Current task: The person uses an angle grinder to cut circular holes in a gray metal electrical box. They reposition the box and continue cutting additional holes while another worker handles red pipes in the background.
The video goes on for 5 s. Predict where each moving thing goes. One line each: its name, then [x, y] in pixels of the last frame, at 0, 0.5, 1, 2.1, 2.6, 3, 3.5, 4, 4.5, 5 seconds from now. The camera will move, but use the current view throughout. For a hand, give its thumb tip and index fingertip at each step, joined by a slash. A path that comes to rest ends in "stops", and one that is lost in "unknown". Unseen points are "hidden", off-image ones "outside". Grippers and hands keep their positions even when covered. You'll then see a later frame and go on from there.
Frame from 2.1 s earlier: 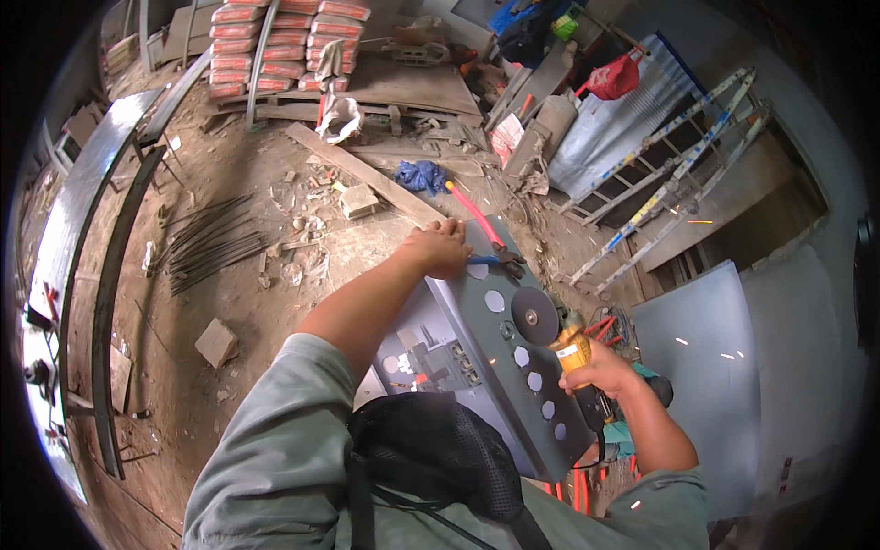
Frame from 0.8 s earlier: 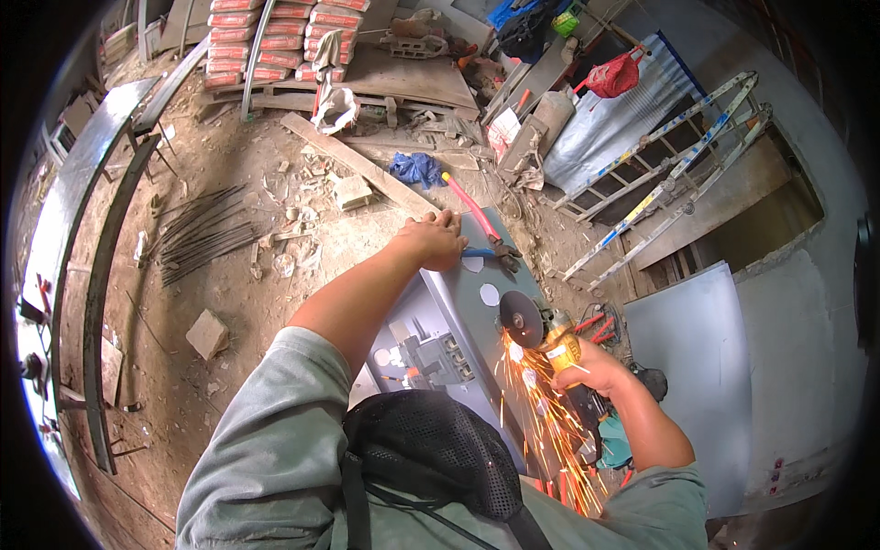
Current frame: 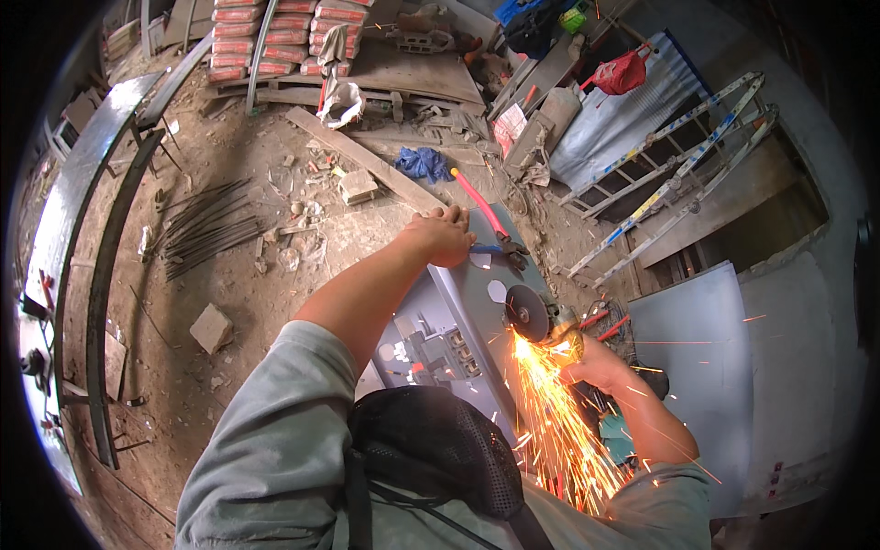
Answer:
yellow and black angle grinder: [565, 345] [570, 345] [567, 350] [596, 359] [588, 400] [546, 405] [485, 456] [441, 462] [490, 387] [501, 371]
left hand: [472, 239]/[465, 211] [465, 242]/[462, 221] [464, 240]/[462, 222] [470, 240]/[463, 212] [481, 238]/[480, 213] [493, 269]/[519, 243] [496, 258]/[515, 227] [488, 263]/[514, 234] [489, 265]/[517, 237] [491, 263]/[521, 239]
right hand: [557, 379]/[548, 344] [561, 381]/[556, 349] [556, 382]/[549, 349] [580, 388]/[579, 365] [569, 411]/[573, 392] [517, 406]/[537, 392] [452, 444]/[464, 441] [403, 447]/[443, 441] [455, 368]/[482, 379] [467, 353]/[483, 370]

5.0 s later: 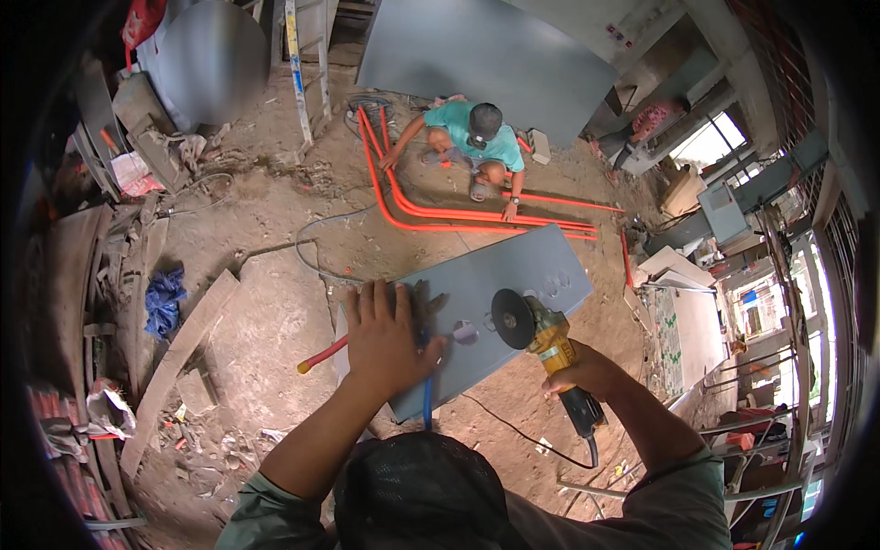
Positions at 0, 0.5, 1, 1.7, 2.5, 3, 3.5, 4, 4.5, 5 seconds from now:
yellow and black angle grinder: [557, 355] [555, 354] [556, 350] [549, 344] [558, 336] [556, 347] stops

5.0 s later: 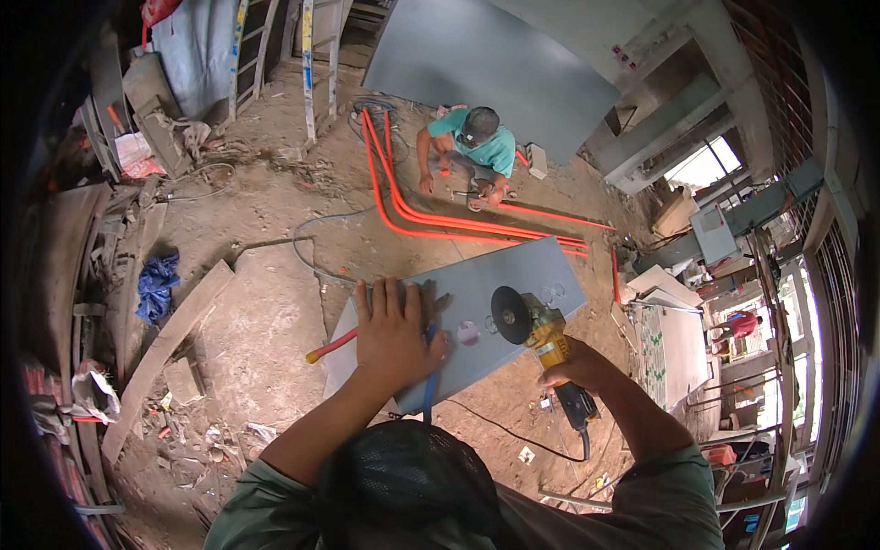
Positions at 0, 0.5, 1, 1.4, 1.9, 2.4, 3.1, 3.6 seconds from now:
yellow and black angle grinder: [551, 349] [548, 349] [550, 351] [569, 346] [572, 379] [638, 401] [632, 408] [608, 389]
left hand: [439, 335]/[407, 285] [441, 331]/[408, 284] [443, 334]/[409, 283] [442, 334]/[408, 285] [442, 333]/[412, 283] [489, 337]/[466, 294] [609, 427]/[608, 419] [587, 409]/[583, 393]
right hand: [543, 382]/[541, 359] [539, 382]/[535, 355] [540, 382]/[535, 360] [553, 372]/[554, 352] [558, 395]/[558, 377] [629, 406]/[630, 387] [623, 400]/[619, 400] [600, 384]/[601, 386]

